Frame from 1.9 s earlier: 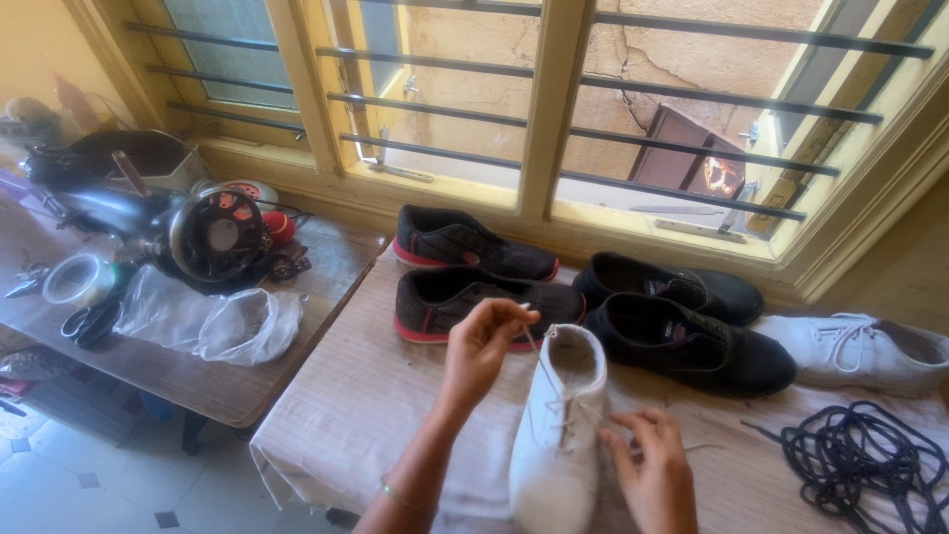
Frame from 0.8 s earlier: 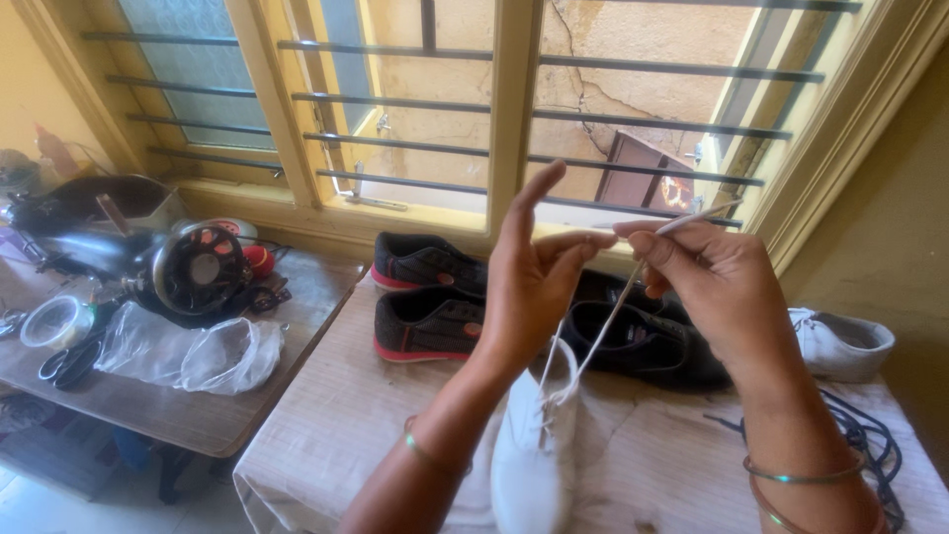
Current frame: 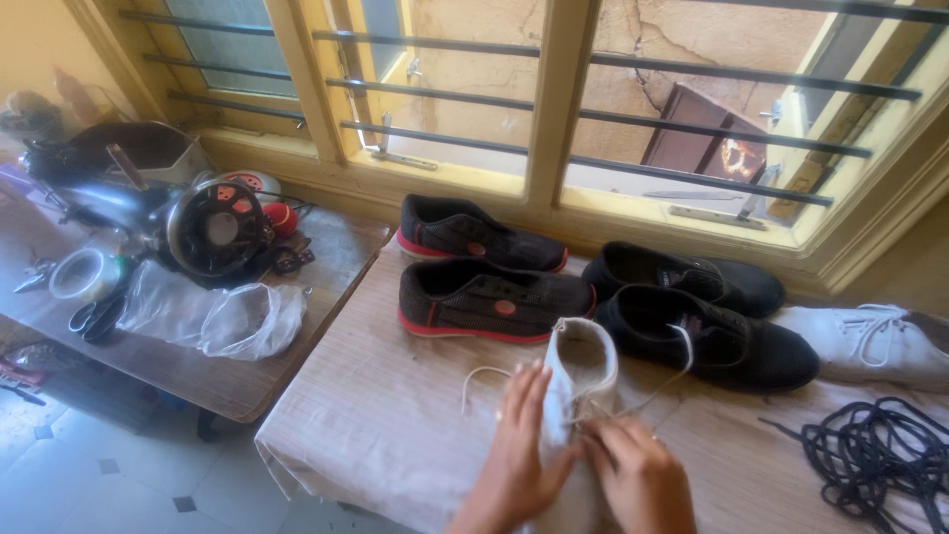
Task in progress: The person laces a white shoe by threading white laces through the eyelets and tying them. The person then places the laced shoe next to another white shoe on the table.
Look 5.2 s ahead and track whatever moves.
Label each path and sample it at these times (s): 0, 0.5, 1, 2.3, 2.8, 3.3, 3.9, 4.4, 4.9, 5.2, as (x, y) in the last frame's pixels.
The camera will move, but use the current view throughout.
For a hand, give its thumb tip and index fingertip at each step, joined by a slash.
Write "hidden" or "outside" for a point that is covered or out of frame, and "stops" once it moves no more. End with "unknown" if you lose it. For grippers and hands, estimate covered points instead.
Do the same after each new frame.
left hand: (570, 450)/(541, 376) (579, 471)/(532, 390) (576, 463)/(530, 387) (569, 466)/(529, 390) (571, 463)/(530, 392) (562, 428)/(569, 402) (534, 410)/(529, 400) (571, 428)/(567, 419) (540, 439)/(533, 418) (577, 484)/(544, 415)
right hand: (588, 443)/(593, 430) (589, 447)/(590, 443) (584, 457)/(587, 445) (579, 474)/(577, 462) (574, 454)/(576, 449) (580, 467)/(585, 451) (572, 463)/(586, 457) (575, 464)/(582, 455) (581, 457)/(588, 451) (590, 448)/(592, 431)

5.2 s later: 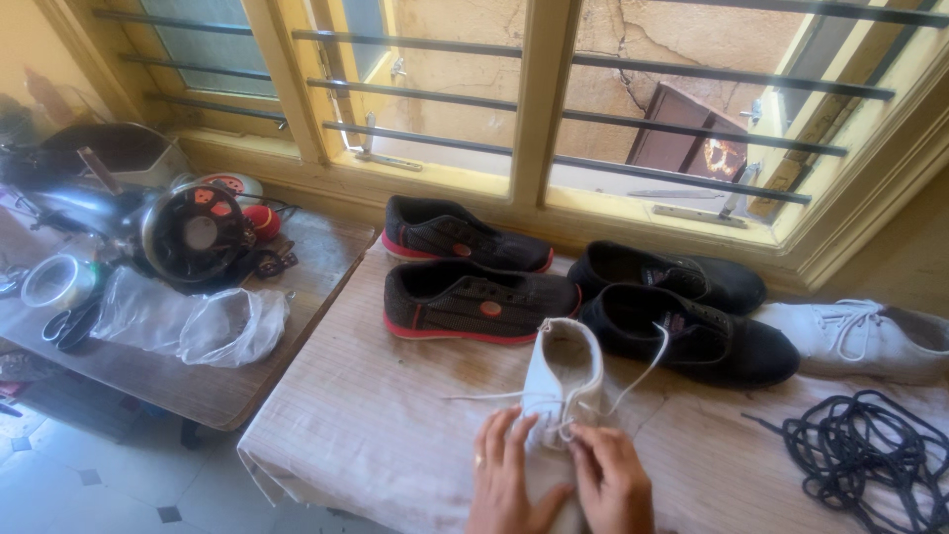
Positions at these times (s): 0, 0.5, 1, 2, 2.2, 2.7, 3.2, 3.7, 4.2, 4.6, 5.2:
white shoelace: (560, 411) (565, 413) (564, 414) (562, 414) (562, 414) (560, 413) (560, 414) (558, 417) (561, 402) (558, 395) (556, 391)
left hand: (564, 484)/(530, 415) (563, 482)/(517, 404) (565, 483)/(514, 403) (562, 481)/(510, 404) (562, 480)/(513, 404) (555, 474)/(513, 406) (552, 473)/(516, 409) (552, 474)/(520, 412) (541, 391)/(542, 370) (533, 342)/(538, 350) (483, 293)/(494, 300)
right hand: (576, 447)/(578, 429) (576, 445)/(585, 435) (588, 450)/(594, 446) (578, 460)/(577, 451) (578, 457)/(583, 444) (557, 461)/(559, 451) (553, 471)/(559, 456) (564, 476)/(565, 465) (570, 468)/(577, 430) (551, 481)/(568, 432) (550, 475)/(568, 431)

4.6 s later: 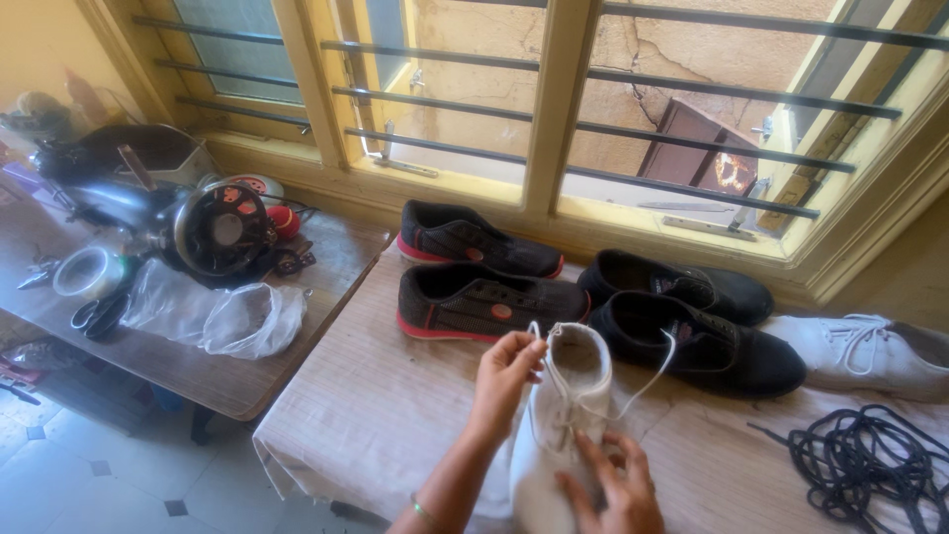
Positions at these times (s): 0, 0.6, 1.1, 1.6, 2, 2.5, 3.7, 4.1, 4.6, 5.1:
white shoe: (564, 430) (563, 429) (563, 429) (552, 433) (555, 437) (564, 467) (564, 467) (590, 450) (588, 440) (593, 437)
white shoelace: (568, 398) (565, 393) (569, 399) (562, 400) (573, 392) (639, 327) (643, 330) (591, 348) (554, 338) (593, 398)
left hand: (544, 345)/(548, 353) (496, 296)/(507, 303) (505, 330)/(516, 330) (489, 304)/(491, 299) (544, 280)/(560, 266) (661, 263)/(672, 242) (689, 223)/(685, 194) (579, 218)/(581, 210) (488, 200)/(483, 183) (575, 427)/(577, 394)
right hand: (559, 483)/(576, 436) (558, 477)/(576, 434) (632, 414)/(627, 414) (669, 424)/(667, 428) (688, 370)/(699, 359) (722, 247)/(708, 234) (623, 419)/(627, 390) (616, 438)/(619, 416) (570, 472)/(626, 403) (603, 456)/(612, 444)

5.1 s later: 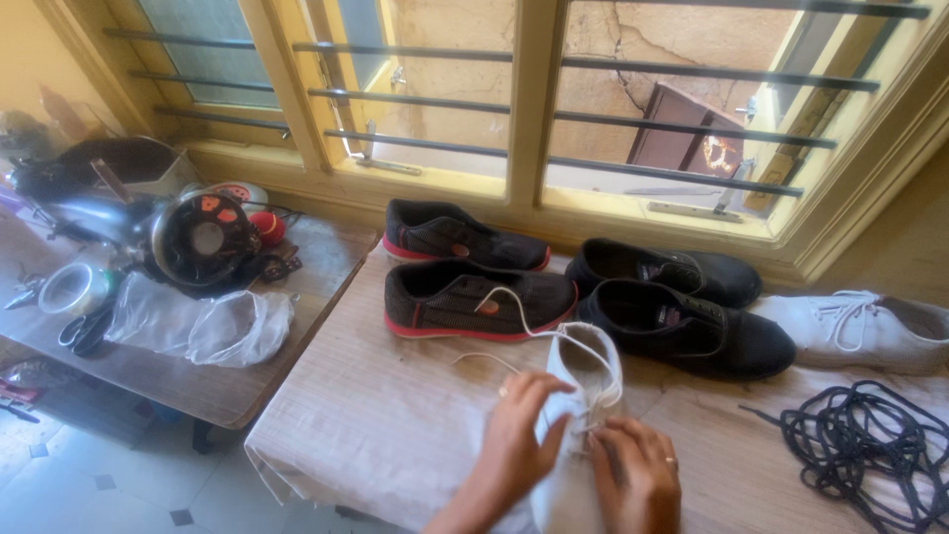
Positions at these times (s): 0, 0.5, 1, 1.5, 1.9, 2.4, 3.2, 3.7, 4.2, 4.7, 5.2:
left hand: (564, 420)/(563, 387) (581, 465)/(547, 399) (579, 463)/(544, 399) (575, 464)/(569, 454) (573, 456)/(570, 445) (569, 460)/(573, 445) (585, 475)/(577, 453) (556, 458)/(552, 455) (578, 481)/(576, 441) (551, 446)/(550, 439) (550, 410)/(556, 388)
right hand: (595, 446)/(603, 433) (607, 463)/(606, 461) (606, 464)/(610, 456) (612, 459)/(611, 451) (614, 446)/(609, 442) (588, 472)/(608, 448) (586, 473)/(604, 444) (582, 474)/(604, 445) (596, 458)/(604, 446) (586, 470)/(600, 453) (589, 461)/(607, 428)

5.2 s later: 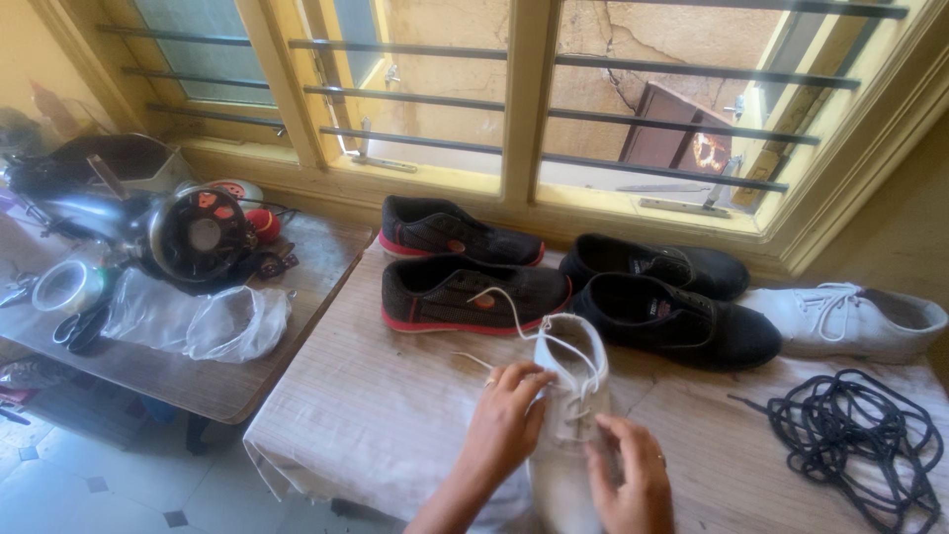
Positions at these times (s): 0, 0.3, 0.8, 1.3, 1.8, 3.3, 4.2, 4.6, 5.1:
white shoelace: (572, 387) (566, 376) (559, 364) (586, 343) (631, 308) (598, 324) (600, 349) (581, 341) (569, 360)
left hand: (545, 402)/(551, 380) (537, 338)/(535, 336) (527, 303)/(534, 300) (566, 267)/(559, 226) (650, 284)/(668, 272) (607, 276)/(619, 279) (605, 450)/(593, 368) (583, 370)/(585, 365) (565, 349)/(576, 350)
right hand: (583, 453)/(600, 421) (547, 476)/(599, 407) (575, 406)/(607, 356) (597, 309)/(586, 290) (708, 206)/(704, 188) (635, 303)/(618, 287) (646, 343)/(624, 369) (594, 351)/(584, 321) (577, 378)/(570, 363)

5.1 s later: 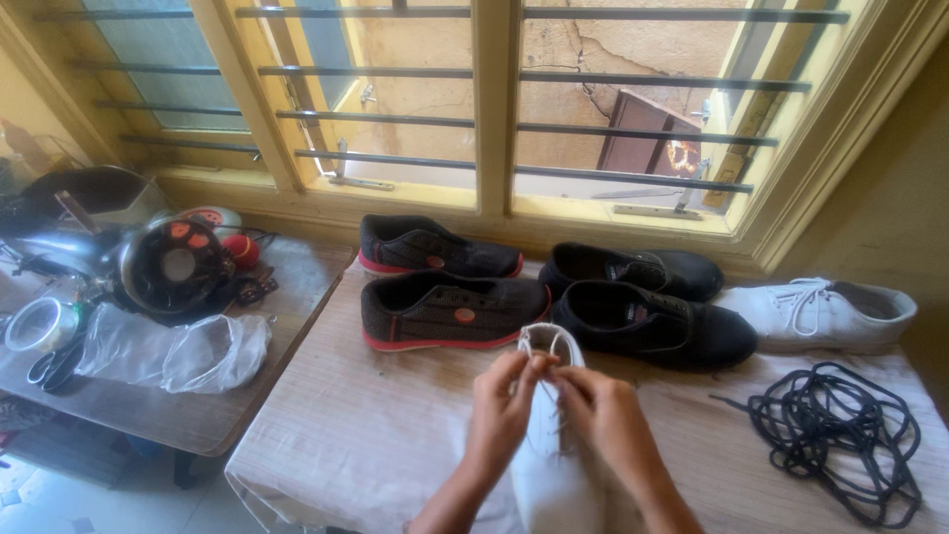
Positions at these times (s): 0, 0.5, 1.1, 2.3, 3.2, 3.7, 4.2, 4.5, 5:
white shoelace: (547, 371) (555, 386) (552, 381) (565, 404) (559, 403) (578, 407) (577, 396) (574, 396) (564, 396)
left hand: (541, 360)/(553, 361) (547, 412)/(550, 390) (555, 382)/(557, 339) (419, 357)/(429, 348) (509, 414)/(511, 406) (567, 403)/(575, 400) (568, 416)/(585, 399) (565, 423)/(586, 399) (561, 411)/(572, 400)
right hand: (556, 388)/(550, 373) (567, 402)/(556, 405) (560, 387)/(568, 386) (726, 420)/(699, 414) (607, 433)/(603, 436) (616, 402)/(604, 399) (579, 410)/(569, 385) (581, 403)/(567, 386) (572, 402)/(561, 384)

